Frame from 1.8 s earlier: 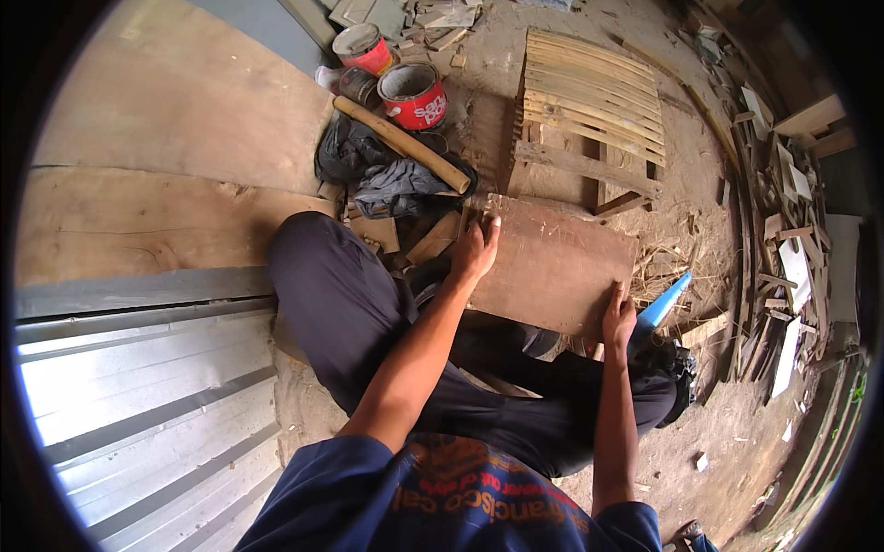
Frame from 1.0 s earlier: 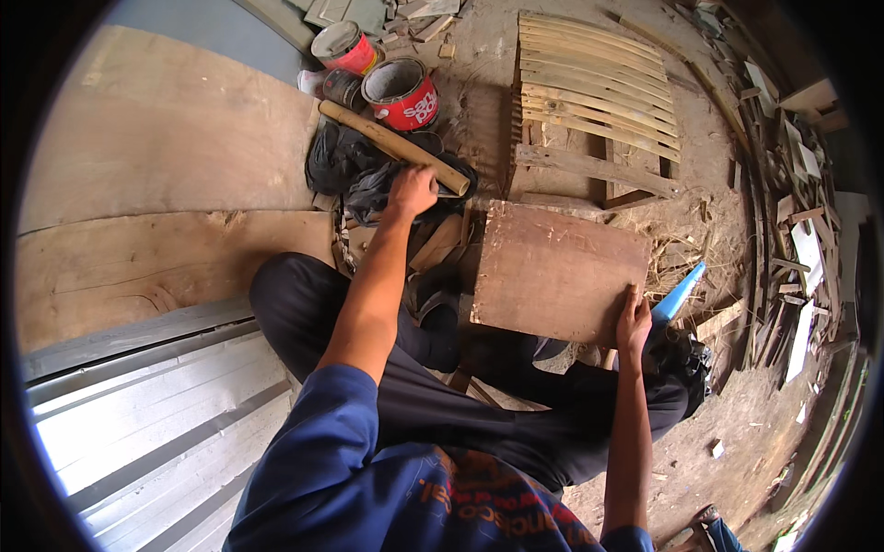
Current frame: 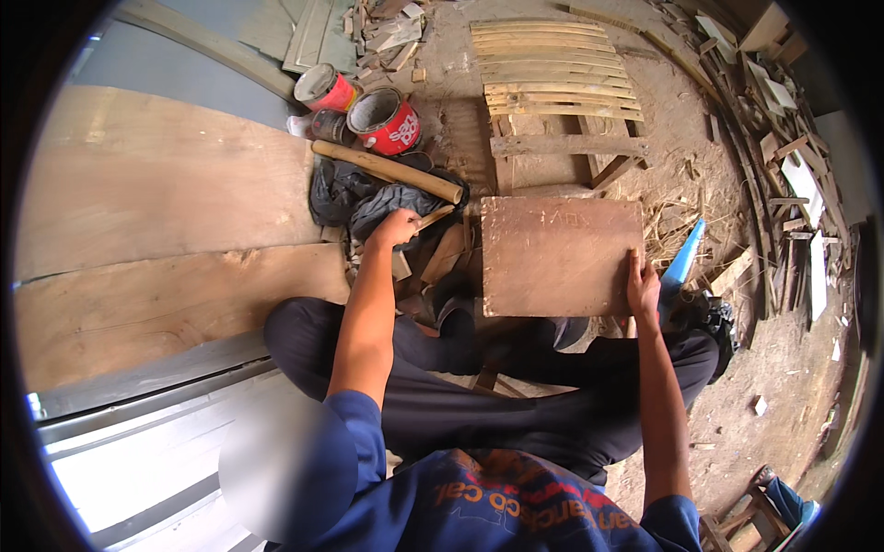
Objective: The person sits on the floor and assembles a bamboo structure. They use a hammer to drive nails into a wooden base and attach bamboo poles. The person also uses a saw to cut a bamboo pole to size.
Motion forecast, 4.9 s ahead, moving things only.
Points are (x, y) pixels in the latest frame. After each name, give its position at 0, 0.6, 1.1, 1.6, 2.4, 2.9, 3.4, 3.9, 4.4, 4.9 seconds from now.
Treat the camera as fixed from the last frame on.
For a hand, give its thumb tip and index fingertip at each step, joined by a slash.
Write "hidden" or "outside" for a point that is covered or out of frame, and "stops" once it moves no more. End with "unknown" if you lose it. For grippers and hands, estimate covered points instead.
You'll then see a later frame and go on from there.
thin bamboo strip: (434, 217) (438, 189) (625, 237) (612, 198) (578, 131) (578, 128) (583, 128) (579, 127) (578, 121) (684, 191)
thin bamboo strip: (434, 217) (425, 194) (610, 228) (571, 271) stops
left hand: (419, 218)/(417, 220) (442, 177)/(452, 186) (589, 245)/(584, 227) (575, 197)/(577, 181) (503, 127)/(496, 115) (516, 138)/(508, 124) (522, 142)/(509, 123) (527, 147)/(506, 118) (530, 145)/(505, 113) (511, 138)/(505, 124)
right hand: (635, 251)/(637, 267) (635, 256)/(652, 252) (618, 233)/(598, 239) (645, 212)/(626, 220) (645, 134)/(639, 135) (642, 130)/(642, 140) (635, 137)/(638, 137) (633, 141)/(640, 128) (633, 139)/(639, 128) (698, 246)/(693, 242)

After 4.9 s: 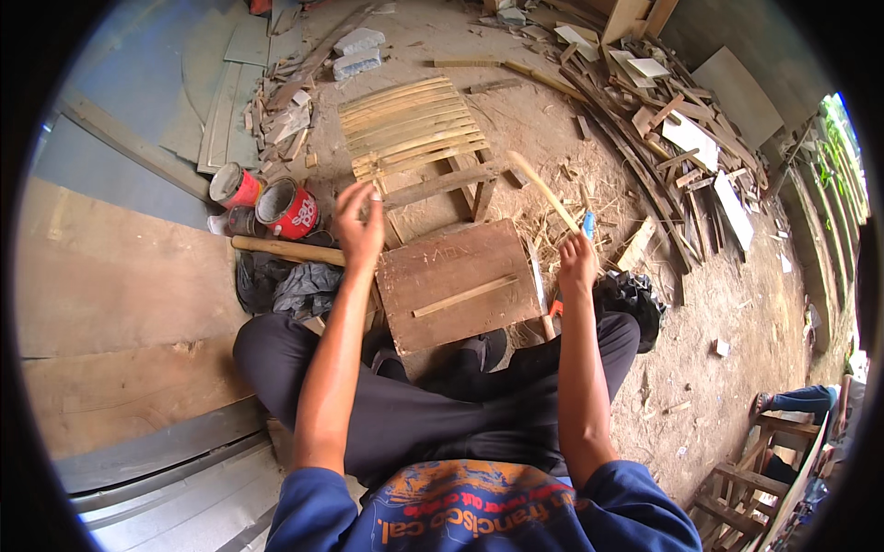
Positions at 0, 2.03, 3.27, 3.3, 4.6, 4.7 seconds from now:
thick bamboo pole: (289, 250) (289, 245) (406, 249) (410, 252) (442, 277) (442, 276)
thin bamboo strip: (544, 190) (589, 271) stops
thin bamboo strip: (464, 297) (442, 312) (600, 270) stops
left hand: (376, 199)/(370, 188) (309, 252)/(303, 229) (251, 238)/(248, 230) (260, 238)/(259, 233) (440, 292)/(427, 264) (441, 292)/(428, 265)
right hand: (579, 232)/(574, 231) (467, 324)/(463, 305) (563, 273)/(542, 273) (562, 273)/(540, 273) (524, 314)/(535, 314) (528, 315)/(537, 315)

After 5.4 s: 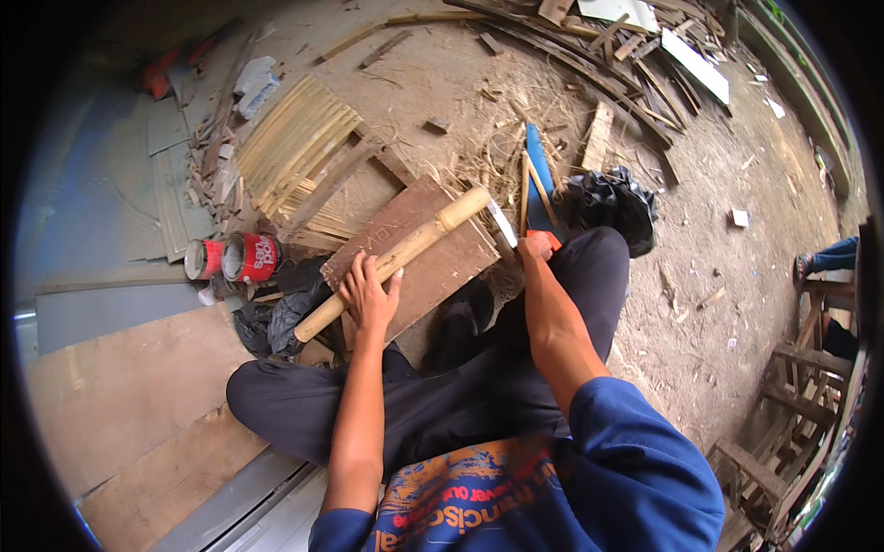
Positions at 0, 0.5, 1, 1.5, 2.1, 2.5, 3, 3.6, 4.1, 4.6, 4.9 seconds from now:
thick bamboo pole: (395, 259) (399, 253) (391, 247) (394, 245) (390, 251) (411, 243) (440, 235) (442, 233) (445, 235) (452, 233) (454, 231)
blue hand saw with orange handle: (539, 188) (549, 183) (582, 157) (534, 179) (508, 203) (490, 180) stops
left hand: (398, 272)/(372, 258) (410, 263)/(384, 248) (400, 255)/(380, 240) (394, 259)/(375, 243) (330, 275)/(307, 277) (323, 301)/(327, 302) (345, 289)/(355, 298) (348, 288)/(354, 298) (354, 286)/(354, 281) stops
right hand: (524, 240)/(536, 241) (526, 218)/(542, 223) (545, 201)/(565, 196) (538, 202)/(555, 194) (522, 188)/(540, 183) (512, 171)/(523, 171) (502, 190)/(509, 185) (498, 191)/(502, 188) (516, 184)/(510, 178) (526, 189)/(516, 181) (519, 189)/(511, 189)

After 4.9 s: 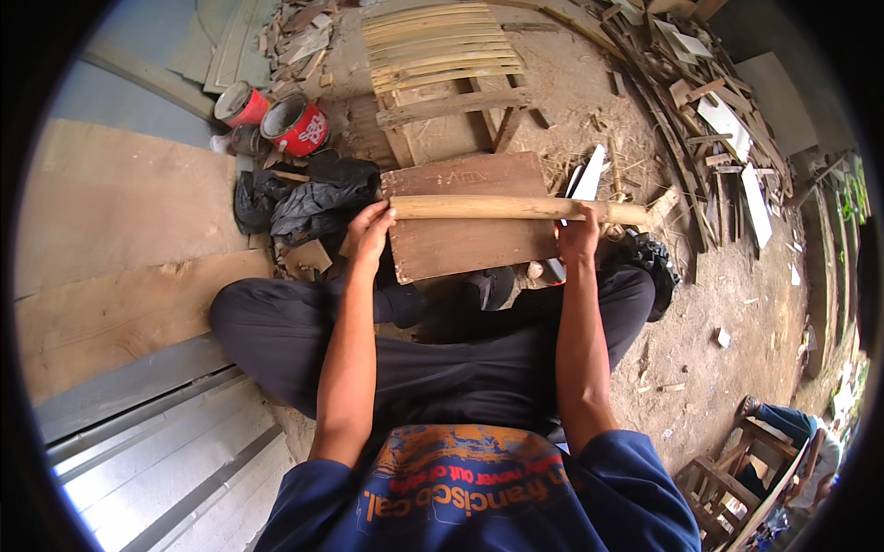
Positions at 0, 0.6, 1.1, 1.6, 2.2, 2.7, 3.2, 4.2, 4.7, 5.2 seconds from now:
thick bamboo pole: (514, 208) (483, 193) (380, 231) (365, 243) (383, 219) (392, 150) (483, 142) (420, 87) (397, 147) (385, 156)
blue hand saw with orange handle: (587, 184) (587, 184) (587, 184) (587, 184) (587, 184) (584, 210) stops
machete with wooden handle: (573, 182) (573, 182) (573, 182) (573, 182) (573, 182) (573, 182) (573, 182) (571, 198) (563, 198) (582, 212)
left hand: (394, 211)/(390, 203) (318, 190)/(338, 175) (193, 217)/(222, 191) (207, 201)/(239, 165) (245, 158)/(284, 123) unknown
right hand: (583, 205)/(574, 202) (545, 203)/(547, 184) (521, 208)/(533, 215) (533, 204)/(531, 222) (534, 202)/(529, 219) (563, 241)/(559, 244) (554, 229)/(558, 236) (548, 251)/(552, 256) (517, 253)/(535, 266) (551, 241)/(549, 244)

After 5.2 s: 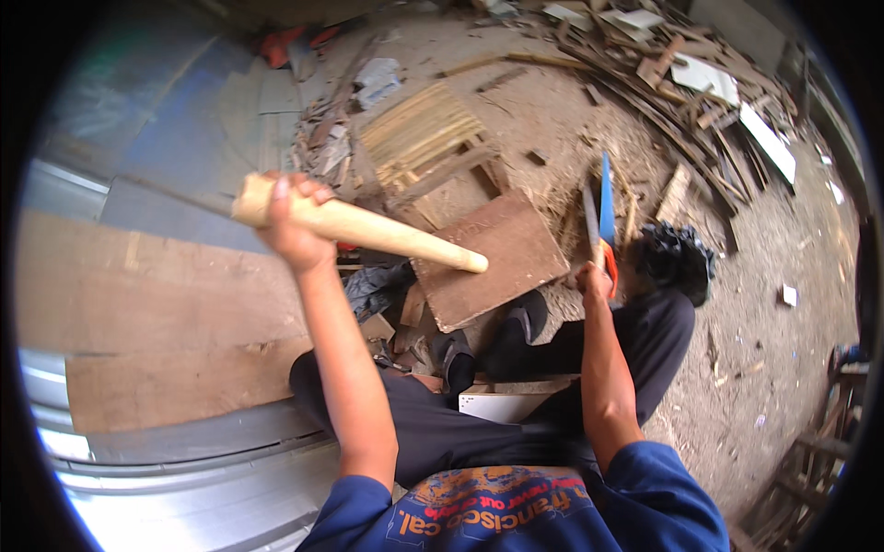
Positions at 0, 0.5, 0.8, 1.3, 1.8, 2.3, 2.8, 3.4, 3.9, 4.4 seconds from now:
thick bamboo pole: (366, 229) (373, 210) (431, 187) (438, 179) (443, 182) (424, 154) (457, 164) (474, 162) (486, 184) (477, 183)
machete with wooden handle: (593, 228) (604, 129) (626, 56) (334, 67) (334, 88) (324, 53) (351, 60) (396, 54) (412, 88) (392, 92)
left hand: (284, 185)/(276, 176) (370, 162)/(363, 148) (465, 188)/(451, 177) (467, 190)/(457, 169) (471, 195)/(462, 180) (461, 160)/(449, 151) (487, 177)/(475, 158) (497, 179)/(481, 147) (506, 193)/(493, 171) (503, 183)/(483, 157)
right hand: (583, 265)/(582, 269) (595, 210)/(600, 215) (597, 164)/(606, 154) (437, 232)/(459, 179) (452, 235)/(460, 186) (423, 235)/(444, 170) (467, 233)/(492, 185) (510, 232)/(523, 181) (524, 258)/(543, 214) (506, 240)/(526, 204)

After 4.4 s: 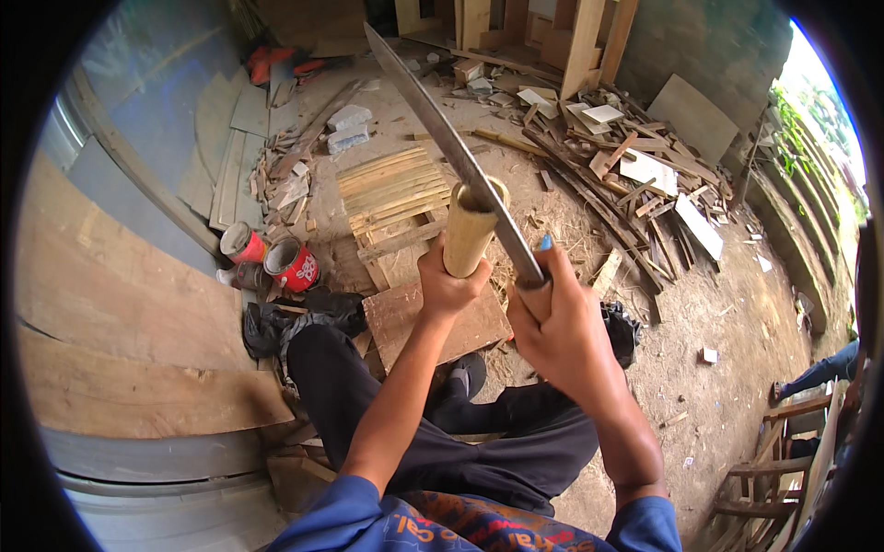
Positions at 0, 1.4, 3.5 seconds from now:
thick bamboo pole: (466, 248) (455, 235) (455, 166)
machete with wooden handle: (467, 166) (457, 156) (575, 123)
left hand: (487, 252)/(475, 228) outside outside/(365, 42)
right hand: (515, 297)/(533, 272) (511, 274)/(524, 250) (550, 217)/(565, 195)

